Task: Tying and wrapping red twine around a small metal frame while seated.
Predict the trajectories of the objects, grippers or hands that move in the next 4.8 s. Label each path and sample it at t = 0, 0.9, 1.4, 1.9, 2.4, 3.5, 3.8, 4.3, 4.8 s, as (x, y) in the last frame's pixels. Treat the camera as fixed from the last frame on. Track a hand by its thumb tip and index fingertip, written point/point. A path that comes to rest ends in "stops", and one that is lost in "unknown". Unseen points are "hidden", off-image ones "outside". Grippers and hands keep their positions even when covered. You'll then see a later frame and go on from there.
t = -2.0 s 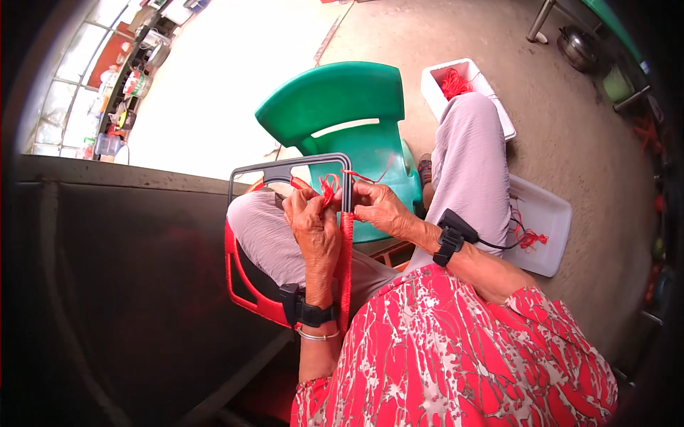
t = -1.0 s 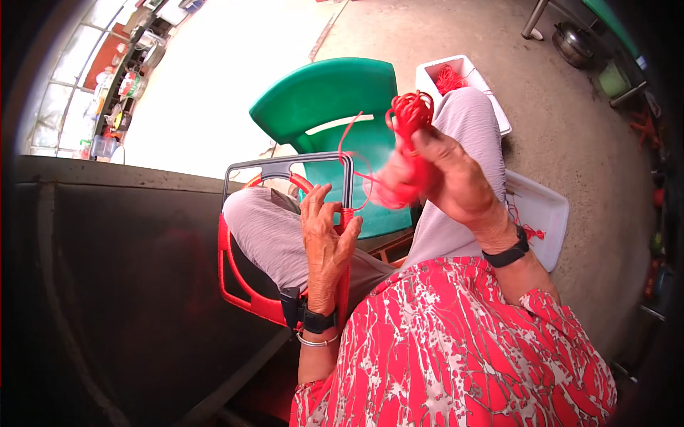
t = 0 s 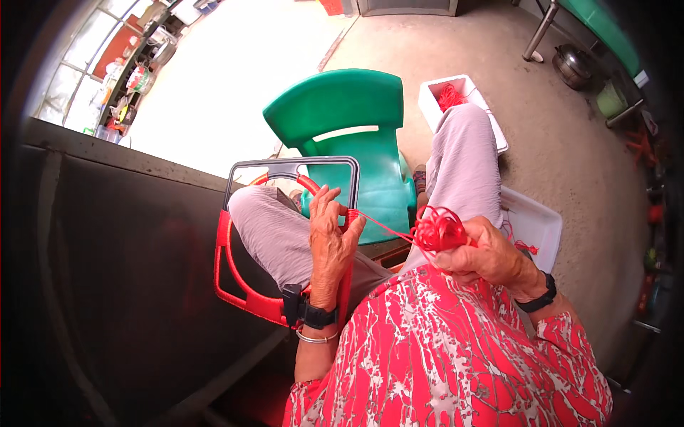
bundle of red twine: (441, 233) (592, 108) (559, 94) (358, 221) (323, 186) (546, 182) (420, 152) (393, 171) (395, 213)
left hand: (360, 220)/(347, 215) (359, 204)/(355, 204) (331, 196)/(338, 198) (319, 193)/(328, 193) (325, 190)/(326, 192) (363, 227)/(349, 205) (358, 225)/(346, 211) stops
right hand: (437, 261)/(424, 263) (605, 85)/(600, 84) (566, 73)/(553, 78) (366, 221)/(363, 219) (343, 204)/(334, 197) (542, 186)/(540, 187) (412, 158)/(406, 149) (374, 163)/(380, 173) (379, 199)/(386, 221)

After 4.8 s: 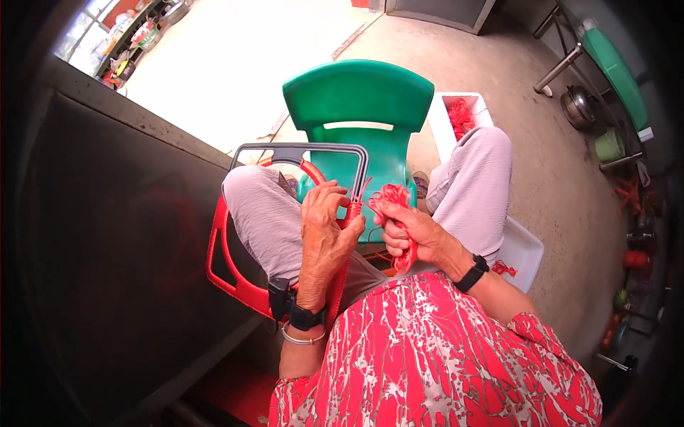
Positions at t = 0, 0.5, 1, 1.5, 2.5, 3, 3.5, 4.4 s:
bundle of red twine: (397, 217) (456, 248) (445, 247) (446, 156) (345, 170) (438, 147) (494, 261) (368, 185)
left hand: (357, 218)/(347, 205) (353, 215)/(347, 195) (350, 220)/(343, 204) (341, 200)/(334, 187) (338, 198)/(339, 195) (358, 214)/(348, 200) (351, 208)/(345, 191) (369, 210)/(368, 185)
right hand: (383, 200)/(386, 223) (437, 254)/(443, 261) (434, 257)/(440, 265) (446, 174)/(445, 154) (356, 206)/(346, 195) (440, 168)/(435, 157) (497, 270)/(500, 275) (372, 212)/(375, 211)

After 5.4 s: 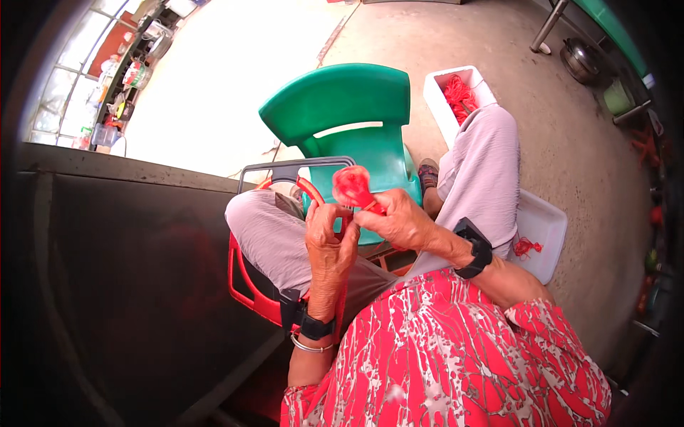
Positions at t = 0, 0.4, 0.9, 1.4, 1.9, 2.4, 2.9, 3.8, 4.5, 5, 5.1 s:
bundle of red twine: (356, 190) (349, 179) (374, 215) (320, 190) (328, 183) (455, 194) (411, 177) (403, 218) (334, 180) stops
left hand: (352, 224)/(348, 216) (346, 211)/(342, 209) (303, 196)/(305, 204) (319, 200)/(318, 206) (323, 198)/(319, 203) (321, 198)/(321, 199) (353, 223)/(341, 205) (352, 223)/(337, 218) (324, 201)/(318, 188) (332, 204)/(331, 203) (333, 204)/(333, 200)
right hand: (359, 216)/(367, 223) (356, 207)/(365, 214) (390, 234)/(396, 224) (334, 209)/(330, 208) (342, 202)/(343, 183) (474, 206)/(463, 202) (413, 190)/(418, 193) (398, 233)/(409, 245) (344, 176)/(338, 164) (353, 215)/(340, 196) (351, 212)/(338, 194)

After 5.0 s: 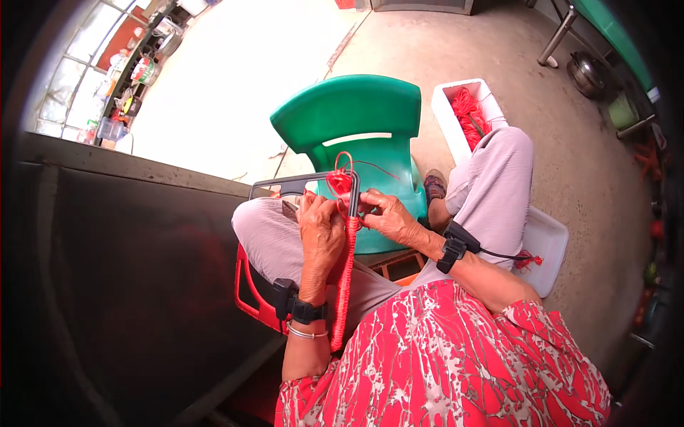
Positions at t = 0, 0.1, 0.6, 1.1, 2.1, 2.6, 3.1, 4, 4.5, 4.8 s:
bundle of red twine: (341, 184) (339, 187) (500, 202) (419, 199) (358, 137) (350, 204) (327, 195) (432, 261) (450, 236) (363, 159)
left hand: (340, 209)/(339, 208) (341, 209)/(340, 205) (353, 223)/(341, 212) (349, 222)/(337, 205) (360, 206)/(354, 203) (334, 202)/(335, 204) (324, 201)/(325, 206) (359, 226)/(349, 201) (356, 226)/(344, 215) (345, 205)/(323, 182)
right hand: (359, 220)/(347, 202) (358, 218)/(346, 199) (506, 219)/(490, 233) (413, 234)/(407, 234) (358, 170)/(365, 157) (366, 217)/(373, 214) (351, 201)/(354, 184) (436, 270)/(438, 275) (450, 249)/(445, 244) (391, 165)/(392, 158)

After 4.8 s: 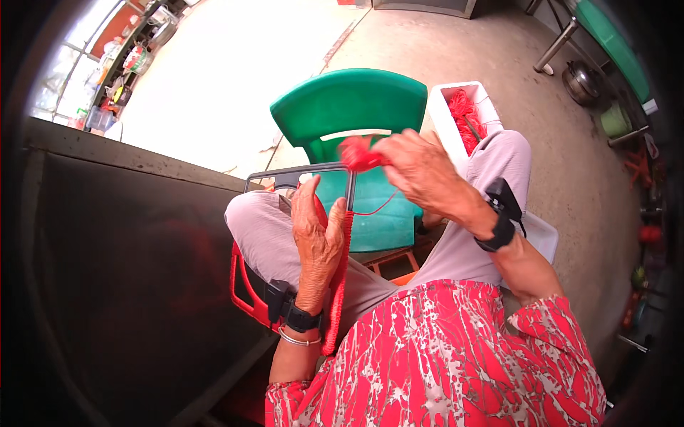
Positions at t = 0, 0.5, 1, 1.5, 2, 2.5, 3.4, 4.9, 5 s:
bundle of red twine: (362, 156) (328, 172) (326, 180) (454, 174) (419, 240) (434, 247) (380, 204) (585, 118) (585, 105)
left hand: (342, 203)/(320, 178) (308, 191)/(306, 186) (330, 206)/(330, 199) (348, 216)/(337, 208) (351, 217)/(341, 206) (354, 221)/(343, 215) (355, 228)/(342, 212) (351, 208)/(350, 207) (351, 208)/(350, 206)
right hand: (391, 163)/(392, 156) (366, 178)/(365, 169) (356, 210)/(346, 197) (466, 165)/(444, 186) (416, 259)/(412, 263) (430, 266)/(433, 272) (368, 210)/(377, 216) (598, 99)/(595, 103) (593, 85)/(590, 89)

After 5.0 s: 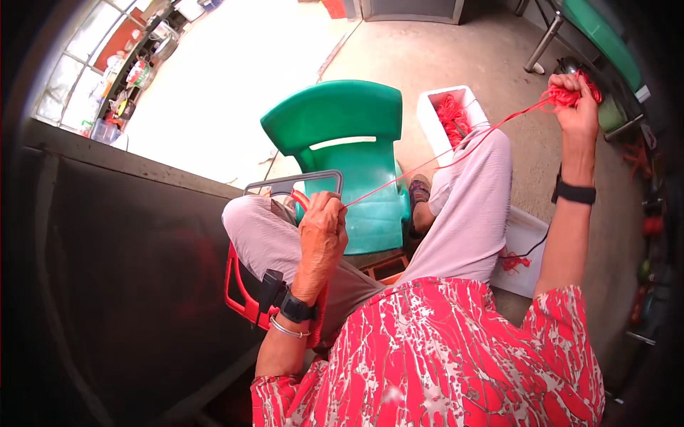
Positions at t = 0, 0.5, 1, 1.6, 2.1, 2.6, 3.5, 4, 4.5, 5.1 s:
bundle of red twine: (572, 94) (365, 207) (328, 199) (319, 187) (413, 149) (447, 217) (427, 219) (424, 175) (316, 185) (324, 188)
left hand: (342, 211)/(341, 209) (311, 200)/(315, 203) (326, 205)/(322, 205) (314, 195)/(311, 199) (312, 200)/(317, 203) (345, 224)/(333, 211) (341, 223)/(332, 211) (343, 224)/(330, 204) (314, 199)/(308, 186) (325, 207)/(323, 205)
right hand: (578, 72)/(575, 77) (383, 218)/(373, 202) (339, 210)/(327, 205) (334, 187)/(332, 172) (415, 152)/(405, 165) (446, 226)/(444, 214) (414, 226)/(431, 239) (418, 186)/(423, 187) (328, 181)/(320, 168) (339, 217)/(327, 202)

